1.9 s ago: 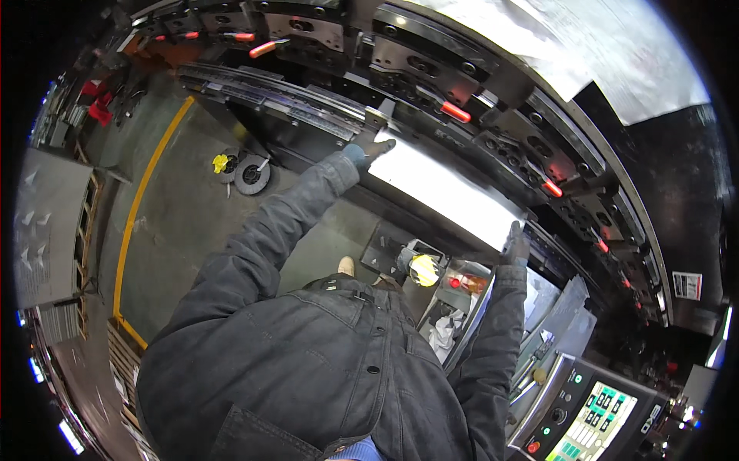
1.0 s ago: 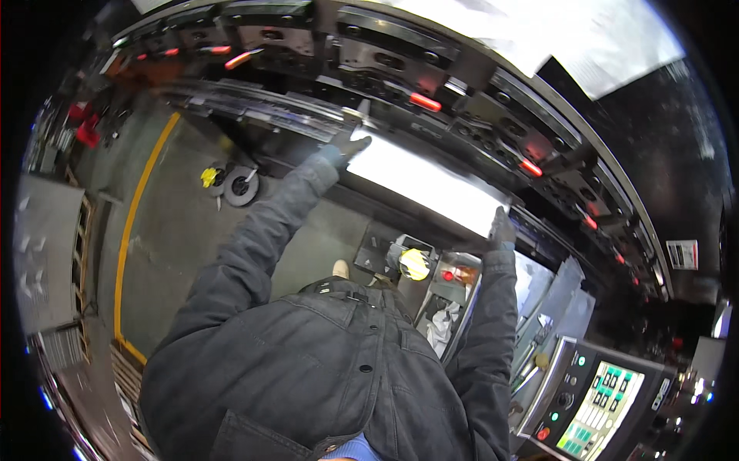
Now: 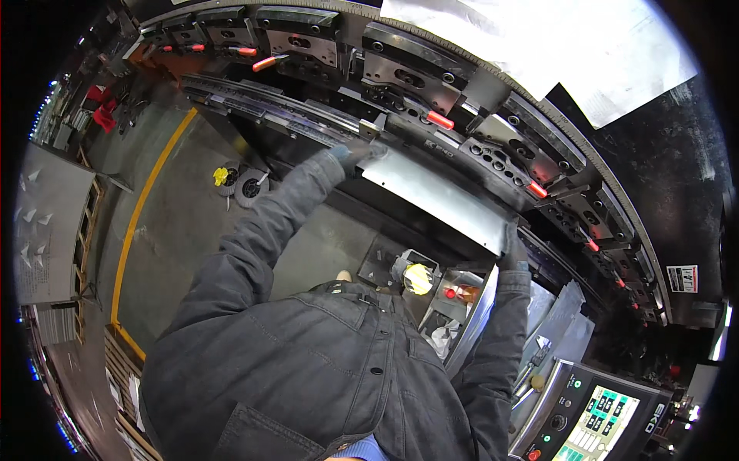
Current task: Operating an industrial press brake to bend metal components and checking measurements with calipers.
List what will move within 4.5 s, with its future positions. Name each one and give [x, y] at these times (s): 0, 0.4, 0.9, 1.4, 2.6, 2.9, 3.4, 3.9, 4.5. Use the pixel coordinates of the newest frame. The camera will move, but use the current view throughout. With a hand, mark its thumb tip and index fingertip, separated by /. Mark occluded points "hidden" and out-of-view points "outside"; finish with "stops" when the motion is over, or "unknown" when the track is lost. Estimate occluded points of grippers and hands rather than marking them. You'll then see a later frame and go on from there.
bent sheet metal panel: [436, 198] [446, 181] [446, 183] [438, 225] [399, 293] [406, 295] [420, 324] [416, 347] [413, 363]
steel try square: hidden hidden hidden hidden hidden [491, 398] [474, 392] [540, 328] [534, 320]
steel caliper: hidden hidden hidden [520, 380] [511, 369] [466, 384] stops
left hand: [384, 140]/[378, 141] [372, 115]/[377, 124] [374, 121]/[382, 127] [337, 181]/[354, 164] [423, 270]/[434, 282] [431, 275]/[437, 287] [448, 304]/[454, 312] [453, 332]/[454, 346] [447, 339]/[449, 357]
right hand: [522, 214]/[507, 218] [537, 221]/[523, 219] [527, 224]/[523, 218] [496, 278]/[496, 266] [473, 367]/[478, 363] [487, 392]/[490, 389] [472, 385]/[482, 379] [527, 335]/[561, 330] [523, 335]/[552, 321]

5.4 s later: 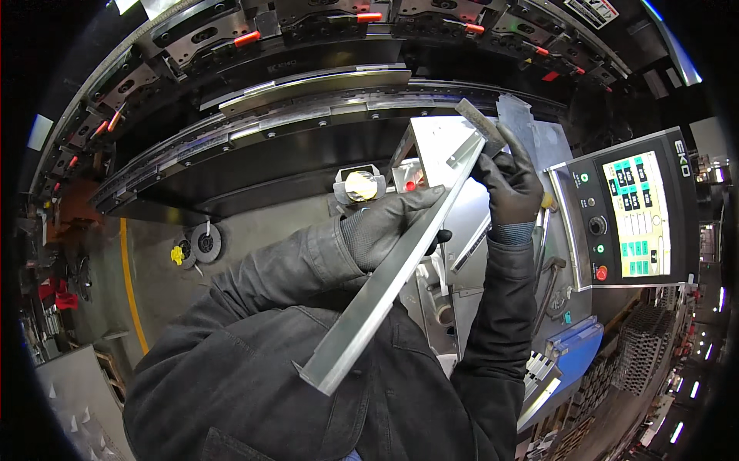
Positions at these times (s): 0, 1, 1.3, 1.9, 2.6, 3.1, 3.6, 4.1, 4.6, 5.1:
bent sheet metal panel: [402, 260] [398, 215] [402, 214] [393, 207] [392, 204] [403, 227] [385, 223] [366, 185] [334, 122] [334, 115]
steel try square: [483, 133] [424, 174] [409, 172] [398, 170] [470, 133] [445, 150] [550, 300] hidden hidden hidden
left hand: [429, 199]/[448, 203] [426, 164]/[438, 174] [422, 157]/[436, 163] [421, 149]/[435, 157] [422, 156]/[433, 166] [424, 165]/[432, 181] [348, 181]/[369, 177] [340, 197]/[353, 186] [256, 141]/[262, 138] [261, 118]/[262, 123]
right hand: [482, 159]/[500, 126] [436, 212]/[466, 138] [418, 215]/[440, 137] [406, 212]/[423, 137] [470, 160]/[497, 110] [449, 175]/[463, 133] [541, 290]/[552, 285] [468, 218]/[455, 205] [417, 122]/[413, 123] [410, 100]/[410, 106]

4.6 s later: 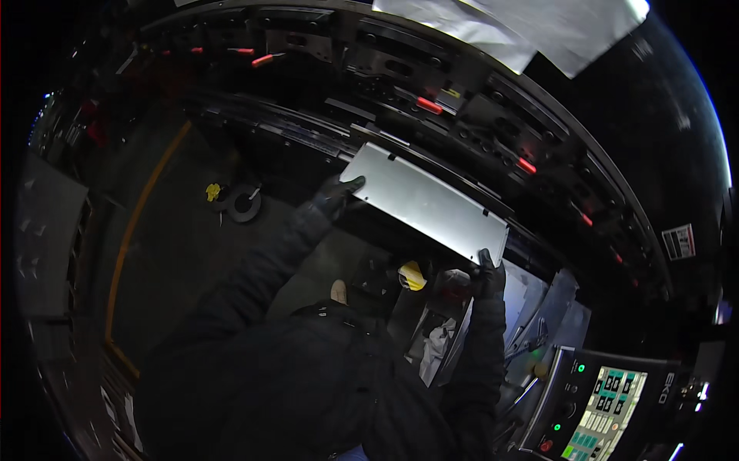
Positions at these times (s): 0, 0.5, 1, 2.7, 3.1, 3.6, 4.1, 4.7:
bent sheet metal panel: [425, 205] [426, 196] [416, 193] [426, 199] [417, 257] [426, 248] [424, 268] [416, 271]
left hand: [355, 173]/[359, 172] [371, 156]/[366, 157] [358, 156]/[346, 157] [383, 159]/[378, 156] [344, 215]/[356, 214] [358, 219]/[373, 229] [363, 225]/[376, 232] [346, 227]/[359, 234]
right hand: [485, 249]/[482, 246] [490, 224]/[486, 226] [482, 220]/[479, 231] [494, 227]/[471, 226] [543, 356]/[549, 339] [555, 440]/[571, 442] [554, 441]/[569, 448] [540, 390]/[548, 390]

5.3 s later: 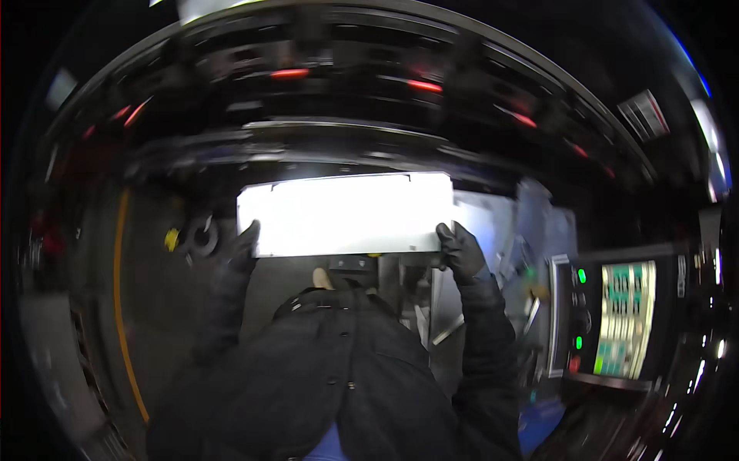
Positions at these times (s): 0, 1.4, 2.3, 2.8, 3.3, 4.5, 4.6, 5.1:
bent sheet metal panel: [346, 214] [344, 158] [354, 156] [350, 151] [352, 152] [355, 161] [354, 155] [356, 155]
left hand: [261, 239]/[258, 216] [276, 152]/[269, 152] [286, 146]/[278, 151] [283, 146]/[271, 141] [283, 142]/[273, 144] stops
right hand: [443, 221]/[435, 226] [421, 150]/[414, 168] [437, 150]/[431, 162] [433, 150]/[428, 161] [435, 148]/[433, 160] [428, 143]/[423, 157] [430, 138]/[420, 150] [433, 148]/[427, 161]

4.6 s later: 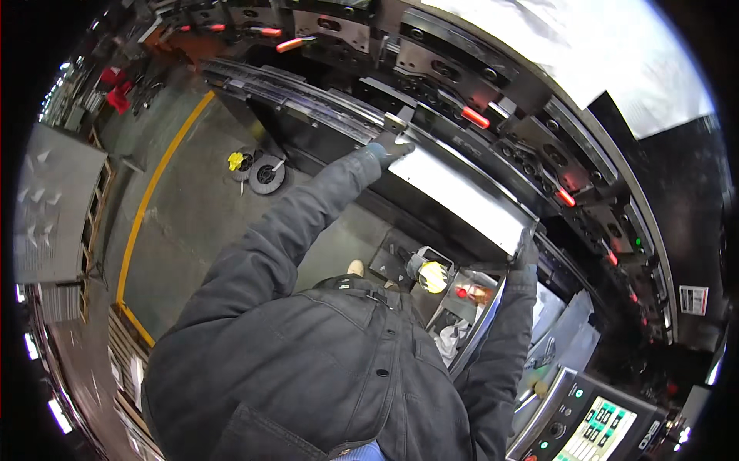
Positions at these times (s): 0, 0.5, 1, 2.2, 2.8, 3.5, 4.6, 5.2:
bent sheet metal panel: [462, 194] [463, 194] [470, 185] [461, 204] [471, 323] [444, 338] [423, 341] [449, 350]
left hand: [415, 145]/[397, 132] [411, 143]/[395, 135] [406, 113]/[401, 127] [393, 150]/[391, 145] [416, 261]/[425, 236] [364, 209]/[376, 205] [364, 227]/[371, 225] [399, 231]/[410, 211]
right hand: [527, 216]/[512, 220] [524, 225]/[513, 232] [552, 226]/[536, 227] [530, 258]/[527, 253] [494, 382]/[513, 370] [482, 401]/[492, 394] [465, 412]/[479, 395] [455, 430]/[501, 424]

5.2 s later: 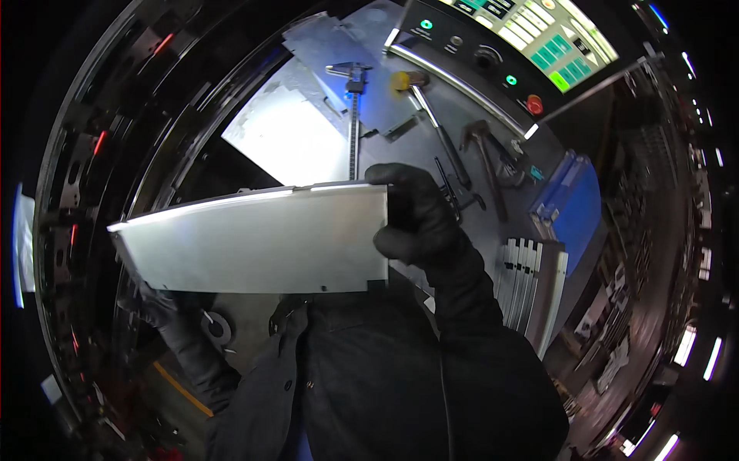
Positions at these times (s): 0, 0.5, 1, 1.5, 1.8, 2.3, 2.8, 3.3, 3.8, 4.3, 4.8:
bent sheet metal panel: [260, 240] [230, 191] [207, 219] [251, 201] [256, 194] [259, 201] [264, 212] [263, 223] [265, 224] [262, 230] [261, 235]
steel try square: hidden hidden hidden hidden [522, 168] [386, 196] [197, 235] [188, 251] [192, 248] [191, 258] [188, 263]
left hand: [176, 267]/[158, 260] [197, 145]/[225, 121] [229, 176]/[258, 158] [224, 162]/[244, 159] [228, 152]/[248, 147] [234, 166]/[251, 156] [236, 182]/[248, 166] [237, 188]/[242, 169] [247, 197]/[243, 174] [255, 207]/[244, 181] [255, 208]/[246, 178]
right hand: [371, 252]/[357, 182] [446, 211]/[453, 195] [522, 151]/[518, 142] [534, 115]/[523, 96] [516, 180]/[512, 141] [356, 228]/[354, 157] [216, 258]/[183, 185] [209, 271]/[174, 220] [212, 262]/[174, 214] [213, 272]/[174, 227] [209, 275]/[171, 233]

